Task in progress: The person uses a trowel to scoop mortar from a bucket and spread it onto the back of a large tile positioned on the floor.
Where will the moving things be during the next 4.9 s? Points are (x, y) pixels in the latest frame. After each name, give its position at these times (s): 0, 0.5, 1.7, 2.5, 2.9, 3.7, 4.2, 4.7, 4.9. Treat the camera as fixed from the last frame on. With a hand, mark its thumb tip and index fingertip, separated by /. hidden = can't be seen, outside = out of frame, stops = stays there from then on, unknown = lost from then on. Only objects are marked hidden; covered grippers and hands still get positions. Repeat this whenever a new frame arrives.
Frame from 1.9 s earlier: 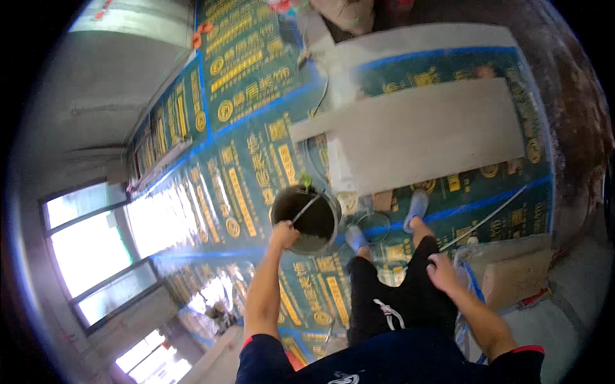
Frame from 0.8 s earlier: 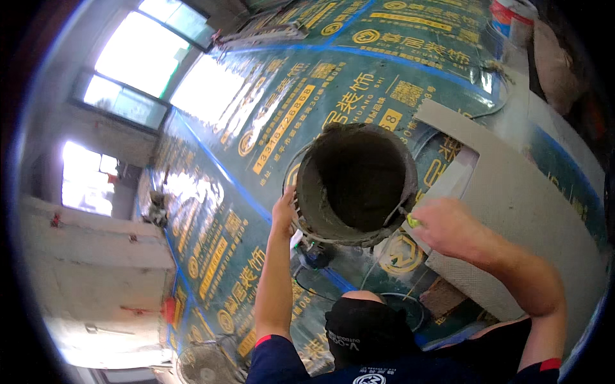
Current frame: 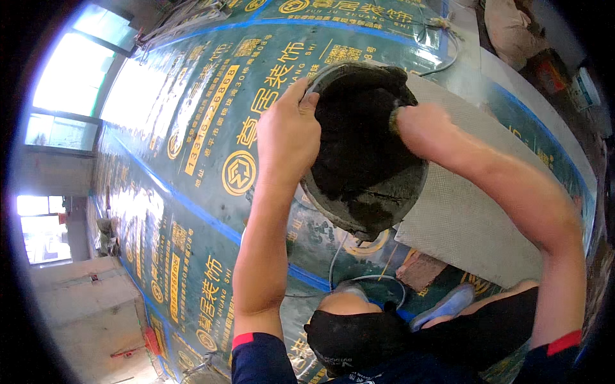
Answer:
mortar-coated black bucket: (361, 149) (370, 148) (375, 161) (366, 151) (368, 149) (385, 144) (383, 154) (373, 153) (365, 156)
trowel with green handle: (392, 121) (388, 158) (369, 179) (374, 168) (383, 123) (384, 164) (384, 176) (529, 204) (550, 205)
left hand: (311, 95)/(303, 84) (321, 86)/(317, 77) (357, 96)/(355, 97) (345, 80)/(338, 72) (337, 87)/(336, 77) (342, 90)/(336, 79) (324, 95)/(317, 85) (317, 84)/(312, 77) (311, 88)/(305, 81)
right hand: (411, 136)/(413, 134) (403, 185)/(404, 180) (456, 188)/(453, 171) (439, 193)/(444, 179) (412, 135)/(413, 132) (389, 184)/(389, 172) (399, 209)/(401, 205) (508, 234)/(514, 229) (521, 232)/(528, 226)

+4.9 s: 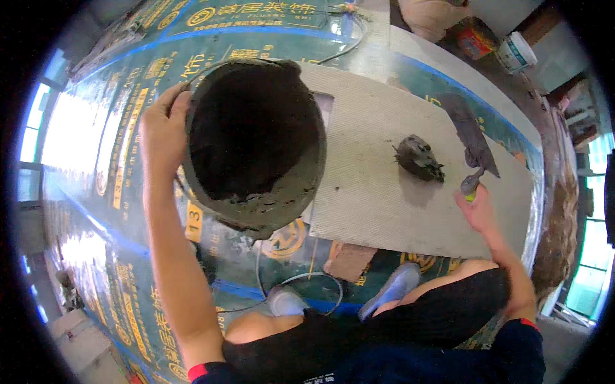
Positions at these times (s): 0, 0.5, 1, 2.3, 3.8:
mortar-coated black bucket: (254, 147) (262, 158) (248, 165) (266, 144) (268, 161)
trowel with green handle: (473, 156) (310, 113) (303, 176) (493, 203) (286, 170)
left hand: (189, 90)/(188, 85) (218, 108)/(216, 100) (210, 143)/(204, 128) (184, 97)/(184, 91) (226, 98)/(227, 86)
right hand: (458, 195)/(465, 188) (329, 124)/(326, 117) (324, 188)/(325, 185) (484, 227)/(489, 223) (310, 197)/(305, 189)

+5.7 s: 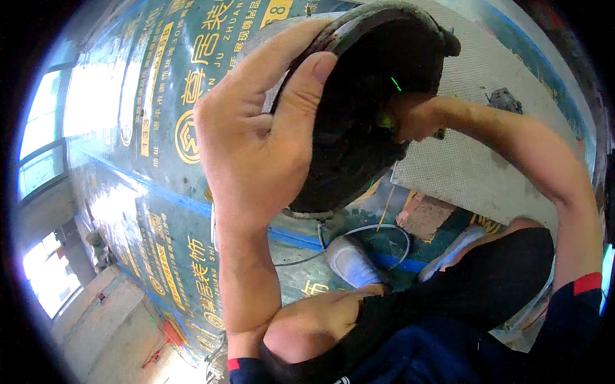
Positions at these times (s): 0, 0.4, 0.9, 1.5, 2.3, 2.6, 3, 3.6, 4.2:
mortar-coated black bucket: (357, 110) (389, 97) (319, 68) (326, 72) (355, 98) (342, 103) (315, 88) (307, 66) (308, 66)
trowel with green handle: (382, 118) (354, 150) (479, 152) (536, 159) (376, 146) (335, 164) (461, 127) (523, 163) (535, 171)
left hand: (324, 65)/(317, 31) (305, 47)/(292, 23) (183, 32)/(182, 24) (192, 25)/(193, 18) (279, 57)/(269, 32) (245, 89)/(229, 65) (192, 57)/(186, 49) (181, 13)/(178, 13) outside
right hand: (402, 138)/(401, 131) (372, 187)/(381, 187) (491, 217)/(491, 208) (515, 201)/(522, 191) (374, 160)/(393, 172) (333, 173)/(349, 185) (519, 165)/(508, 176) (509, 202)/(515, 198) (521, 202)/(524, 201)

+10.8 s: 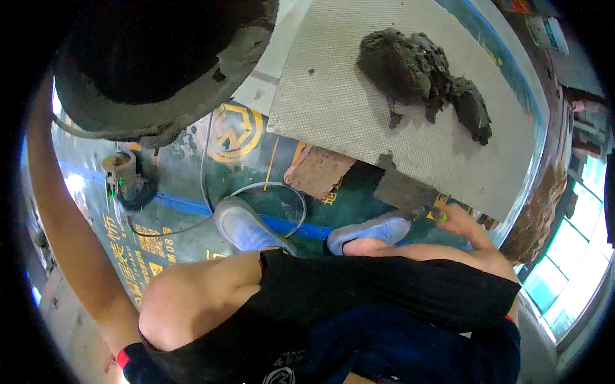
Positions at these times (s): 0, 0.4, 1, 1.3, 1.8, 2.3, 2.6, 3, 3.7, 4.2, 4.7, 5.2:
mortar-coated black bucket: hidden hidden (150, 33) (147, 47) (150, 24) (138, 32) (137, 31) (143, 40) (172, 17) (193, 14) (174, 17) (153, 28)
trowel with green handle: (415, 200) (455, 187) outside (262, 131) (590, 115) (422, 19) (216, 3) (202, 3) (176, 7) (245, 48) (206, 39) (206, 1)
right hand: (441, 227)/(443, 215) (470, 232)/(473, 214) (312, 15)/(345, 3) (281, 104)/(320, 135) (521, 144)/(530, 133) (406, 77)/(422, 53) (218, 16)/(234, 21) (183, 1)/outside (212, 29)/(217, 21) (271, 65)/(271, 45) (233, 68)/(233, 56) (240, 33)/(240, 27)

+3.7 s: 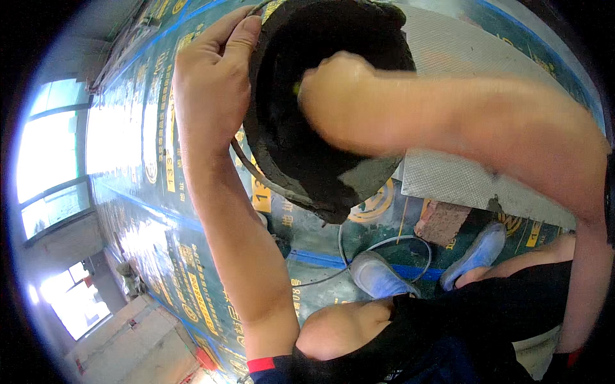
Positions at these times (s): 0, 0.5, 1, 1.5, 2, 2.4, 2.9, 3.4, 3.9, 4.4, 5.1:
mortar-coated black bucket: (325, 110) (344, 109) (334, 114) (319, 124) (318, 122) (332, 125) (330, 125) (330, 122) (319, 131) (305, 142) (290, 150)
trowel with green handle: (297, 89) (364, 123) (330, 118) (321, 82) (327, 99) (377, 96) (357, 95) (345, 113) (372, 83) (373, 113) (352, 152)
left hand: (253, 22)/(249, 16) (289, 14)/(282, 8) (284, 17)/(280, 9) (273, 14)/(270, 13) (291, 8)/(289, 4) (304, 13)/(302, 10) (298, 18)/(299, 14) (292, 18)/(289, 13) (290, 25)/(291, 24) (252, 95)/(247, 74) (208, 176)/(192, 157)
right hand: (344, 113)/(342, 104) (391, 137)/(384, 118) (363, 145)/(358, 132) (366, 115)/(360, 107) (372, 116)/(366, 104) (408, 119)/(408, 114) (383, 129)/(385, 121) (369, 139)/(363, 123) (376, 93)/(390, 98) (385, 126)/(398, 123) (372, 170)/(387, 170)

